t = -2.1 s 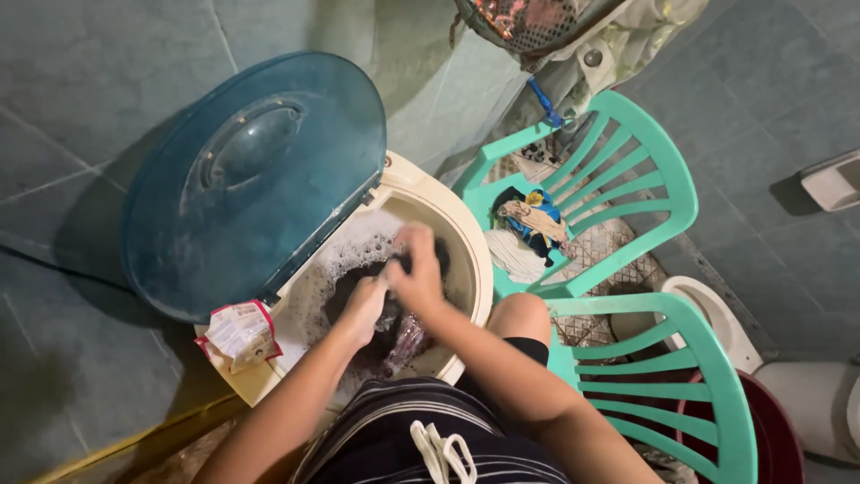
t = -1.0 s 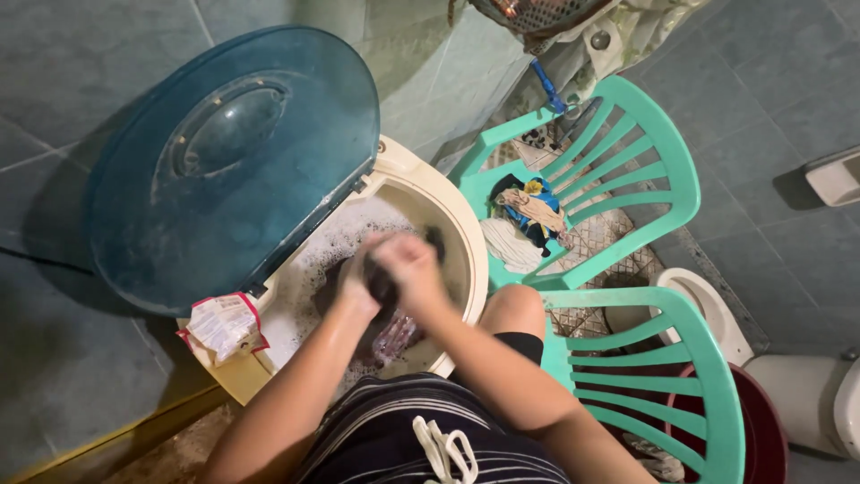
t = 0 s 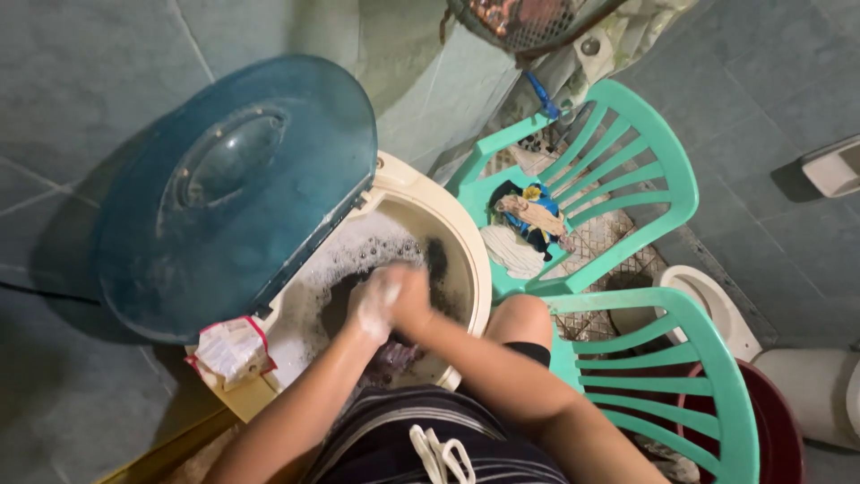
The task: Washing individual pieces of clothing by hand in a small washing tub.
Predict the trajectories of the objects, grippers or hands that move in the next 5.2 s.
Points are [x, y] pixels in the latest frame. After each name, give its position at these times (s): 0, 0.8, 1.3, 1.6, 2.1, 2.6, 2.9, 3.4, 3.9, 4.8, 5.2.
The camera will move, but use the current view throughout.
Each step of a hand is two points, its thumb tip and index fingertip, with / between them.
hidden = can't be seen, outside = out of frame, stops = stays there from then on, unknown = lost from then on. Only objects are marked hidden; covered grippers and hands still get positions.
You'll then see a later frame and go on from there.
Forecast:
black garment: [382, 307] [383, 290] [389, 318] [391, 311] [382, 272] [368, 306] [391, 310] [375, 310] [378, 306] [379, 307] [384, 291]
left hand: [378, 269]/[388, 283] [380, 268]/[389, 282] [388, 285]/[400, 297] [401, 285]/[403, 291] [342, 250]/[364, 249] [376, 295]/[381, 291] [380, 279]/[393, 284] [380, 277]/[393, 285] [385, 278]/[395, 285] [374, 281]/[386, 283] [364, 278]/[378, 298]
right hand: [373, 277]/[379, 277] [359, 302]/[368, 298] [376, 278]/[377, 280] [406, 244]/[403, 239] [406, 253]/[395, 236] [350, 314]/[356, 313] [377, 267]/[392, 269] [365, 312]/[372, 310] [395, 315]/[397, 296] [344, 333]/[363, 341] [354, 306]/[371, 317]

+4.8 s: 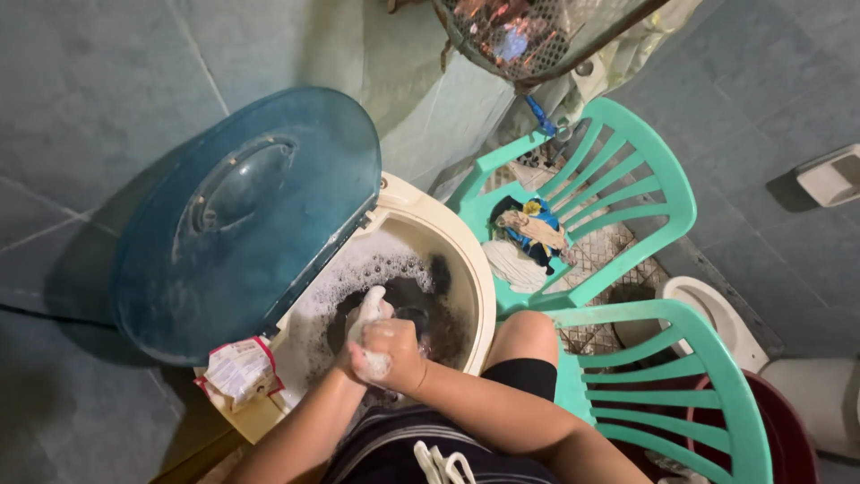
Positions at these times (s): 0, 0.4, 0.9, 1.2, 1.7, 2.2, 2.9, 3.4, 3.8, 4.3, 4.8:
black garment: [383, 323] [388, 307] [402, 338] [389, 301] [388, 327] [383, 312] [388, 321] [395, 338] [391, 324] [403, 286] [392, 334]
left hand: [378, 298]/[390, 299] [369, 294]/[382, 314] [398, 302]/[408, 311] [381, 275]/[390, 285] [372, 276]/[391, 290] [382, 298]/[388, 305] [384, 292]/[395, 304] [378, 296]/[398, 304] [392, 304]/[391, 313] [352, 268]/[373, 263] [388, 300]/[398, 304]
right hand: [349, 349]/[367, 357] [359, 322]/[375, 333] [389, 285]/[395, 289] [412, 282]/[417, 283] [386, 300]/[384, 290] [362, 324]/[376, 328] [380, 300]/[392, 312] [379, 317]/[387, 318] [402, 323]/[408, 310] [441, 274]/[439, 271] [369, 325]/[378, 319]

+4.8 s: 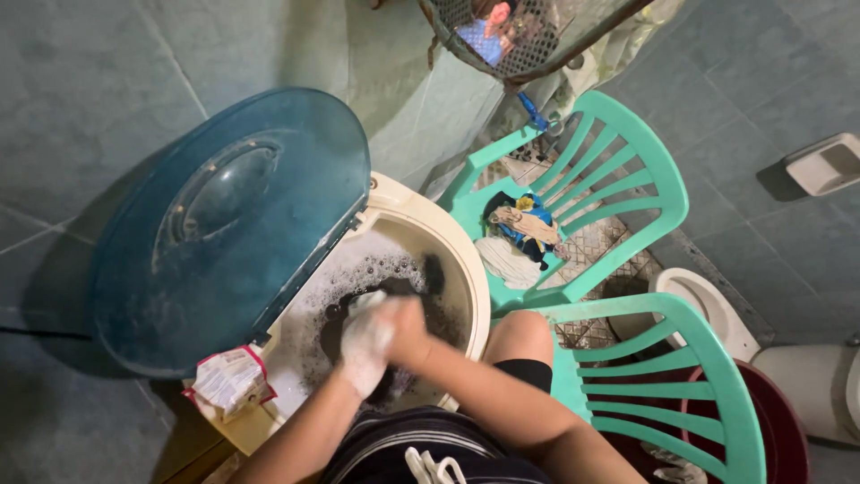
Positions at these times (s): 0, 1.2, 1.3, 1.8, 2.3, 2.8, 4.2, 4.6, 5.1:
black garment: [382, 336] [372, 317] [373, 312] [381, 339] [389, 348] [372, 322] [379, 329] [378, 326] [365, 300]
left hand: [376, 302]/[387, 305] [378, 299]/[383, 299] [379, 303]/[384, 304] [373, 300]/[386, 313] [365, 297]/[386, 306] [362, 297]/[378, 314] [361, 295]/[374, 295] [366, 288]/[371, 288] [333, 264]/[335, 261]
right hand: [357, 328]/[366, 322] [365, 308]/[364, 314] [355, 325]/[359, 327] [366, 308]/[377, 315] [361, 295]/[374, 311] [349, 317]/[358, 326] [365, 292]/[367, 291] [369, 288]/[385, 297] [396, 294]/[403, 283]

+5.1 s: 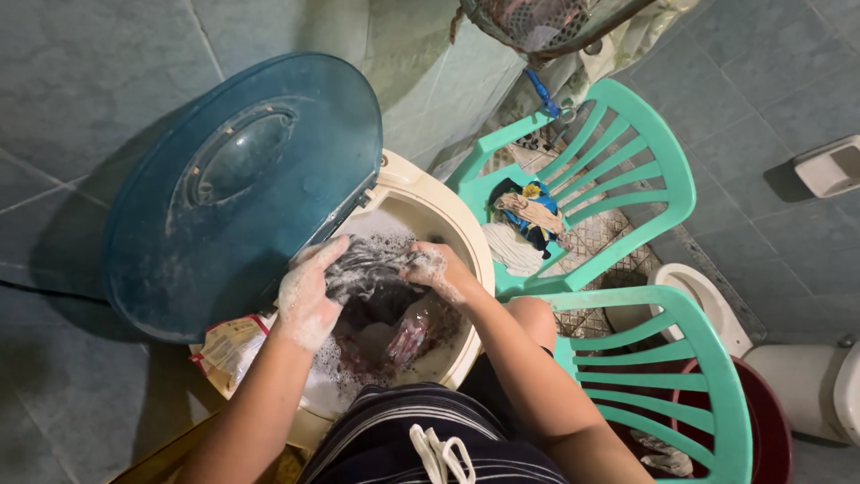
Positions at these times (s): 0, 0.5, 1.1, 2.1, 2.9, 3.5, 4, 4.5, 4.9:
black garment: [372, 277] [377, 289] [376, 296] [369, 293] [368, 296] [369, 298] [377, 297] [386, 313] [384, 302]
left hand: [342, 239]/[345, 236] [354, 253]/[357, 248] [367, 268]/[371, 264] [356, 264]/[356, 254] [360, 265]/[362, 262] [364, 263]/[365, 256] [369, 286]/[364, 293] [375, 274]/[384, 279] [375, 275]/[388, 274]
right hand: [403, 273]/[410, 263] [402, 284]/[402, 273] [392, 306]/[392, 297] [389, 310]/[400, 284] [381, 322]/[396, 321] [376, 321]/[388, 323] [402, 281]/[387, 273] [362, 278]/[370, 283] [356, 291]/[362, 293]

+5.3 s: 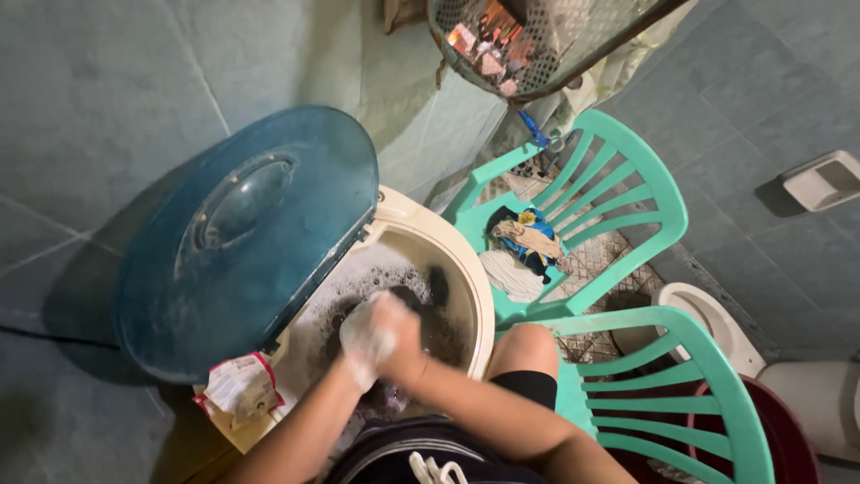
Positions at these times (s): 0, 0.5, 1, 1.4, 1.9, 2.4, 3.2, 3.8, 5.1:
black garment: [379, 331] [380, 330] [376, 329] [375, 329] [379, 313] [376, 316] [384, 340] [373, 321] [366, 319]
left hand: [384, 308]/[388, 307] [349, 306]/[361, 294] [370, 297]/[365, 292] [371, 303]/[369, 303] [334, 306]/[338, 294] [361, 296]/[377, 303] [374, 304]/[387, 305] [372, 288]/[376, 287] [317, 281]/[326, 275]
right hand: [364, 320]/[368, 321] [390, 287]/[400, 290] [369, 330]/[373, 312] [397, 319]/[400, 325] [427, 293]/[421, 286] [346, 305]/[353, 309] [365, 293]/[373, 303] [394, 308]/[389, 296] [408, 333]/[403, 310]

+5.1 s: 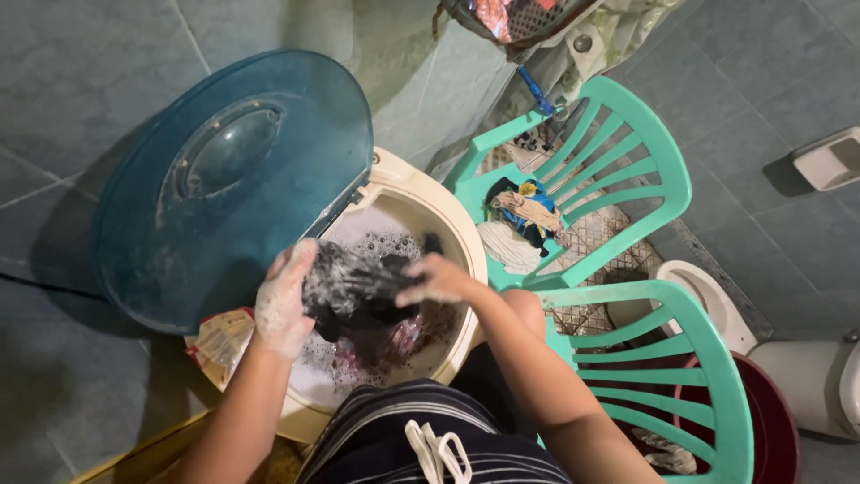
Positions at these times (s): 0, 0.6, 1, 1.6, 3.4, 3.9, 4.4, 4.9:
black garment: [357, 289] [370, 339] [355, 301] [342, 319] [367, 298] [362, 313] [360, 304] [380, 285]
left hand: [306, 247]/[317, 243] [362, 273]/[378, 273] [354, 258]/[374, 265] [357, 277]/[362, 273] [375, 311]/[364, 327] [364, 276]/[377, 288] [362, 270]/[363, 255] [352, 275]/[376, 285]
right hand: [400, 305]/[396, 283] [361, 259]/[366, 265] [344, 286]/[351, 289] [362, 291]/[353, 281] [336, 299]/[347, 302] [355, 267]/[362, 278] [385, 259]/[377, 255] [331, 304]/[346, 309]

